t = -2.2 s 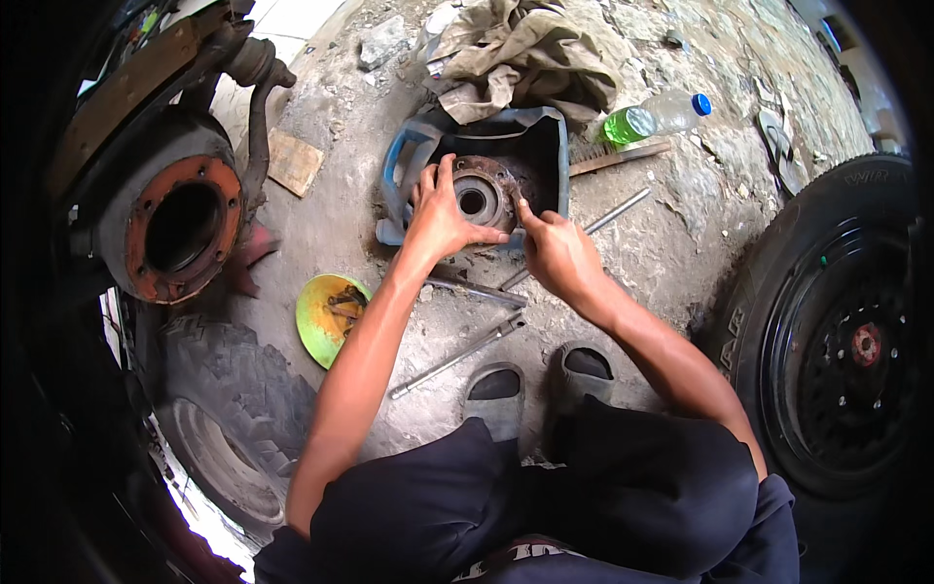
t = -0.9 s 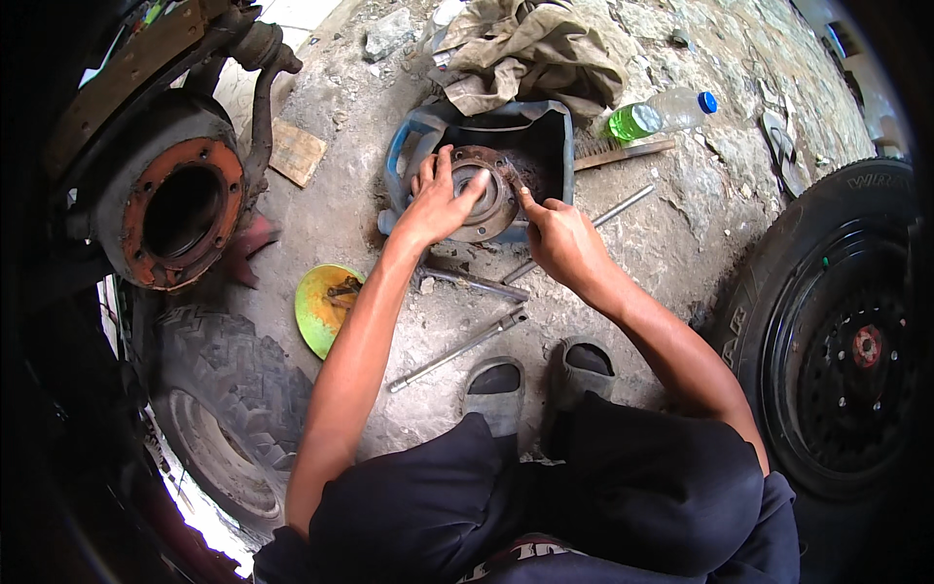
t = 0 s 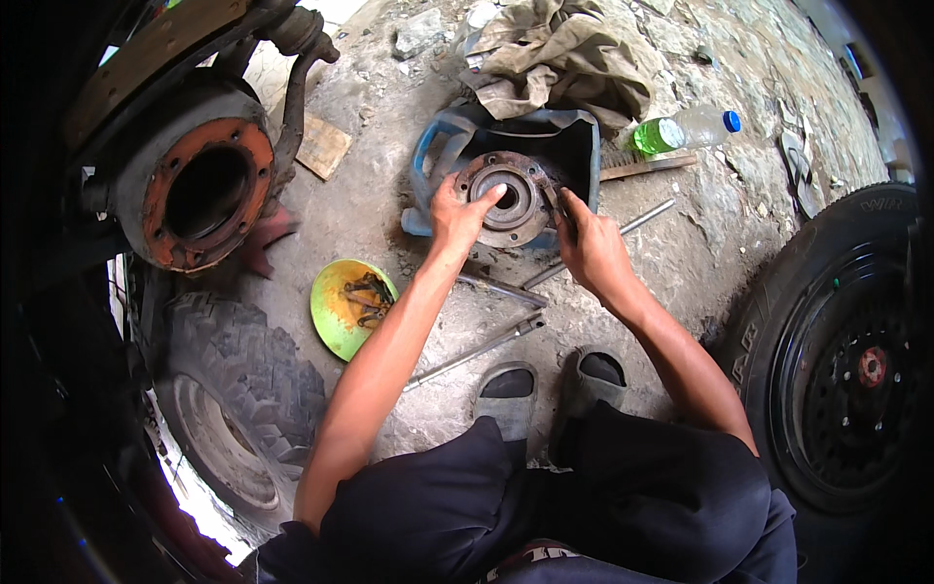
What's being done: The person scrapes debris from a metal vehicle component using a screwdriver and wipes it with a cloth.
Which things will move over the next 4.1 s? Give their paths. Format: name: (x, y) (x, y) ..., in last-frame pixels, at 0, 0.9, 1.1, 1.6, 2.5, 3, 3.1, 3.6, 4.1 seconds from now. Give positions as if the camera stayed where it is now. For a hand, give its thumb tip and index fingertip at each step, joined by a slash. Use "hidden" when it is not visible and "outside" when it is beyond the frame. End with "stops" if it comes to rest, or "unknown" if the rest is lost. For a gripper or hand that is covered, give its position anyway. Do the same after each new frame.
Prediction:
small thin wire brush: (560, 206) (551, 221) (551, 221) (554, 206) (549, 182) (543, 186) (546, 206) (548, 212) (555, 211)
left hand: (501, 185)/(479, 166) (512, 194)/(477, 142) (528, 222)/(503, 158) stops
right hand: (560, 221)/(559, 197) (559, 249)/(559, 219) (557, 254)/(560, 223) (561, 240)/(561, 207) (556, 212)/(558, 178) (554, 220)/(553, 188) (555, 238)/(555, 203) (553, 238)/(555, 209) (561, 234)/(563, 226)

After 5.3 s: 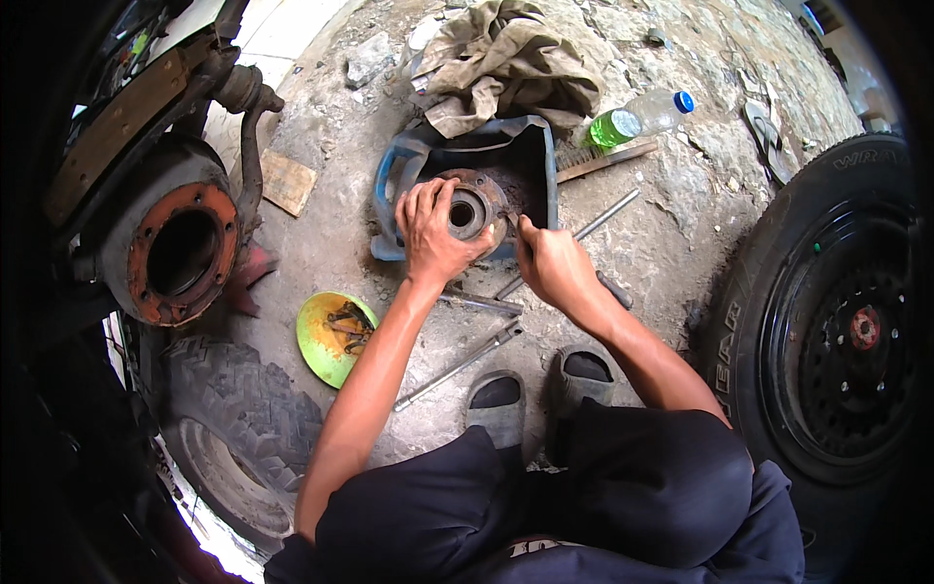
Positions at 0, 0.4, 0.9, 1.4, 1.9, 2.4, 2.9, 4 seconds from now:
right hand: (523, 243)/(526, 235) (523, 241)/(523, 213) (525, 248)/(523, 218) (523, 243)/(524, 224) (523, 242)/(528, 239) (528, 235)/(529, 236) (525, 237)/(524, 210) (527, 253)/(521, 219)

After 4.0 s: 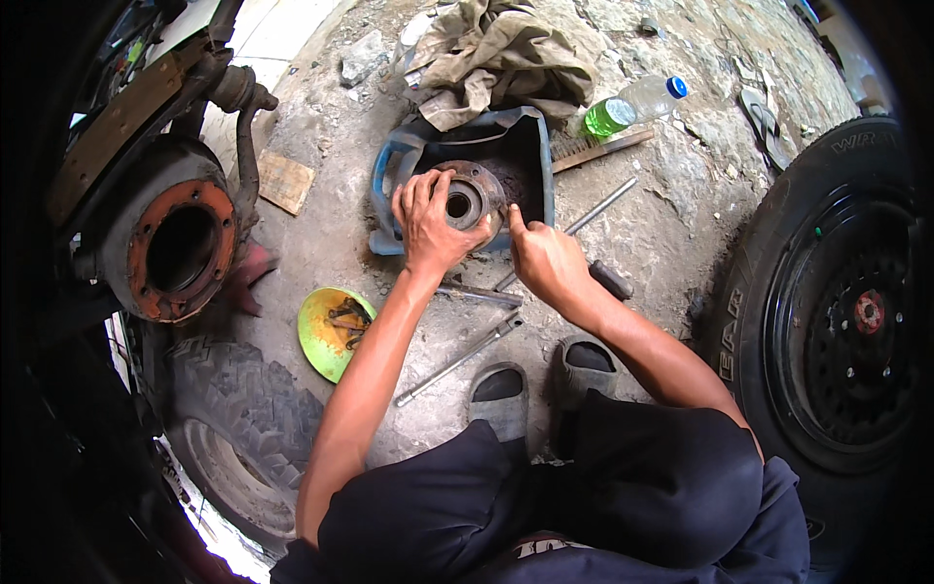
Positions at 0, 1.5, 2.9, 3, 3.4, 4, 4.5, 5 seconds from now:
small thin wire brush: (508, 213) (501, 193) (505, 201) (501, 215) (551, 196) (603, 224) (625, 209) (625, 209)
black-handled screwdriver: (604, 276) (604, 276) (604, 276) (604, 276) (601, 277) (597, 279) (557, 230) (548, 244)
right hand: (524, 243)/(517, 209) (521, 222)/(515, 192) (518, 229)/(511, 197) (514, 242)/(507, 210) (555, 200)/(558, 185) (570, 251)/(583, 242) (533, 216)/(536, 201) (511, 209)/(507, 200)

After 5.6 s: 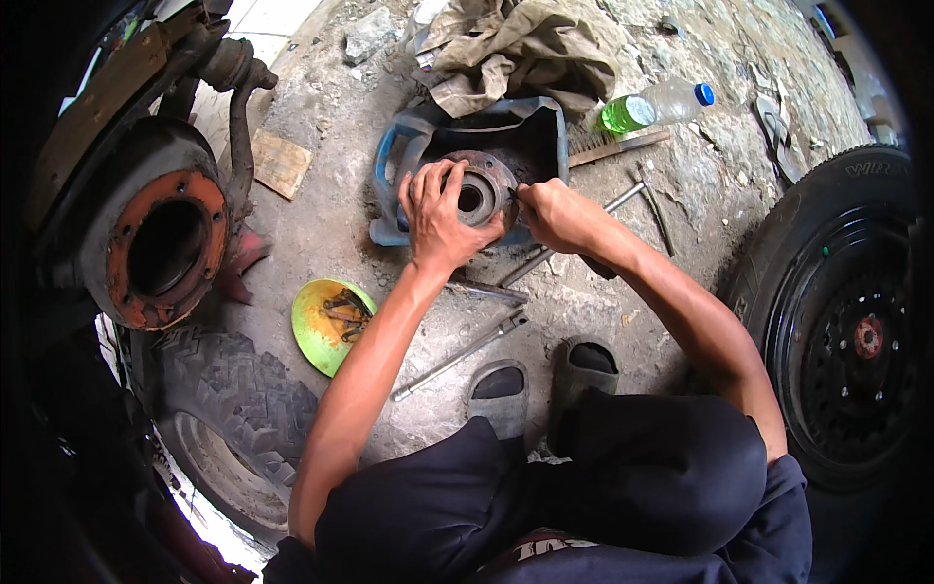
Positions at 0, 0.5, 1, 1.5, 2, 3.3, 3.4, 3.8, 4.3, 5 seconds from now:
black-handled screwdriver: (578, 250) (578, 238) (550, 214) (527, 220) (516, 200) (561, 255) (573, 254) (573, 256) (578, 247) (565, 255)
right hand: (527, 210)/(532, 211) (517, 193)/(519, 192) (531, 208)/(534, 209) (523, 214)/(531, 219) (507, 209)/(515, 208) (526, 216)/(520, 205) (527, 216)/(520, 205) (524, 211)/(518, 196) (536, 189)/(535, 169) (517, 203)/(509, 191)

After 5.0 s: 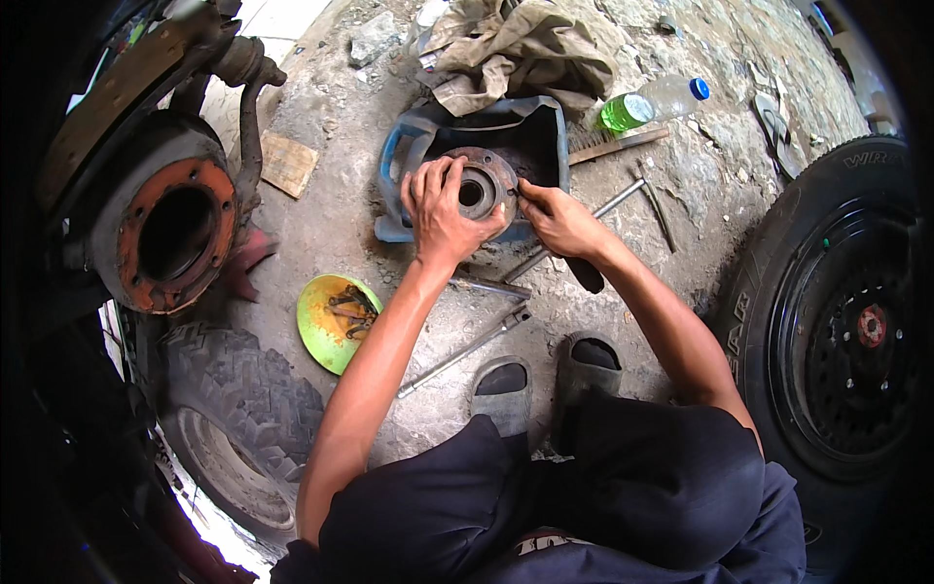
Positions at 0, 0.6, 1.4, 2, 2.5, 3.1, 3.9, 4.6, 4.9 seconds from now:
black-handled screwdriver: (565, 250) (573, 236) (557, 239) (544, 233) (541, 237) (538, 234) (560, 233) (561, 248) (558, 229)
left hand: (496, 207)/(460, 159) (496, 206)/(461, 158) (497, 206)/(453, 160) (501, 202)/(453, 161) (498, 200)/(448, 159) (502, 199)/(447, 159) (496, 205)/(455, 161) (497, 213)/(474, 164) (497, 216)/(477, 167)
right hand: (517, 200)/(511, 189) (552, 174)/(536, 193) (524, 200)/(520, 186) (512, 181)/(511, 168) (516, 185)/(515, 172) (518, 183)/(515, 178) (540, 188)/(526, 187) (526, 201)/(517, 168) (521, 180)/(513, 151)

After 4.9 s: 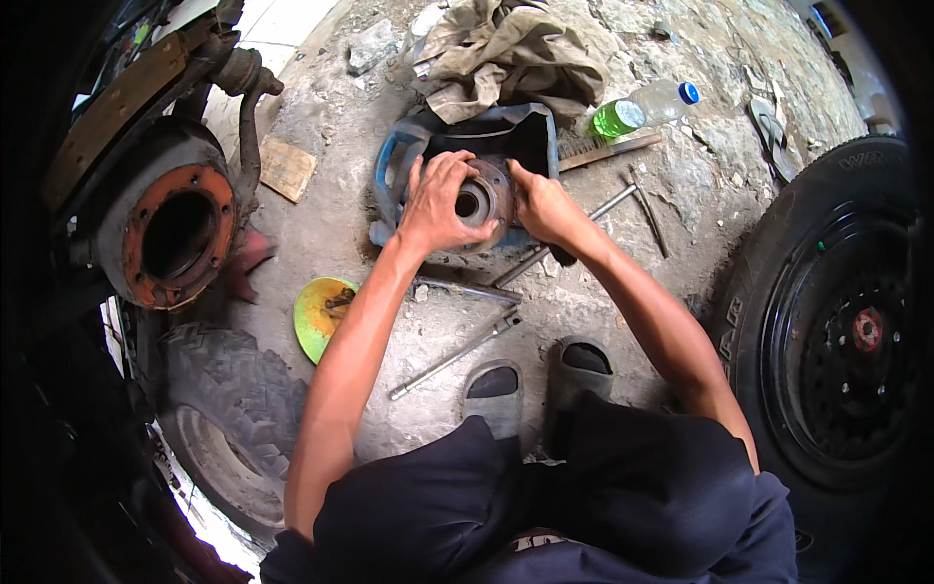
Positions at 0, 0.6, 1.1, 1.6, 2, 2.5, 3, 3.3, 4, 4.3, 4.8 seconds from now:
black-handled screwdriver: (547, 235) (550, 251) (537, 249) (549, 209) (535, 222) (505, 202) (540, 201) (502, 194) (501, 199) stops
left hand: (486, 223)/(467, 174) (482, 223)/(468, 152) (485, 222)/(468, 150) (485, 225)/(462, 144) (488, 223)/(459, 139) (490, 219)/(463, 140) (492, 226)/(466, 147) stops
right hand: (510, 186)/(503, 158) (509, 210)/(511, 180) (501, 194)/(500, 181) (549, 178)/(527, 186) (522, 214)/(516, 198) (518, 226)/(517, 201) (522, 201)/(511, 191) (521, 221)/(519, 197) (530, 230)/(512, 189) (531, 215)/(514, 190) (527, 229)/(512, 192)

